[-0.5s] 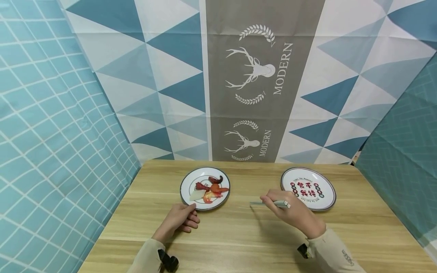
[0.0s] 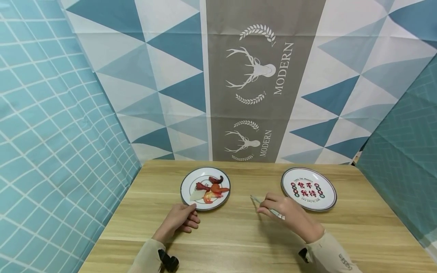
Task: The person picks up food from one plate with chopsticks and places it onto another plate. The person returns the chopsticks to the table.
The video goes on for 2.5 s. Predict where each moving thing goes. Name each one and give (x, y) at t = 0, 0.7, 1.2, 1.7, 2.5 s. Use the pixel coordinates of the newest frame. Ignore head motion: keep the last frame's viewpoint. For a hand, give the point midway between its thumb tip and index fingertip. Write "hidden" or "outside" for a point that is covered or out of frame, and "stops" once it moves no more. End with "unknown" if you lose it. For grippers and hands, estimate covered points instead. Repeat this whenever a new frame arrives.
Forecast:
pair of pale green chopsticks: (267, 207) (258, 216) (253, 222) (250, 223) (248, 224)
right hand: (255, 214) (251, 226) (249, 234) (249, 235) (248, 239)

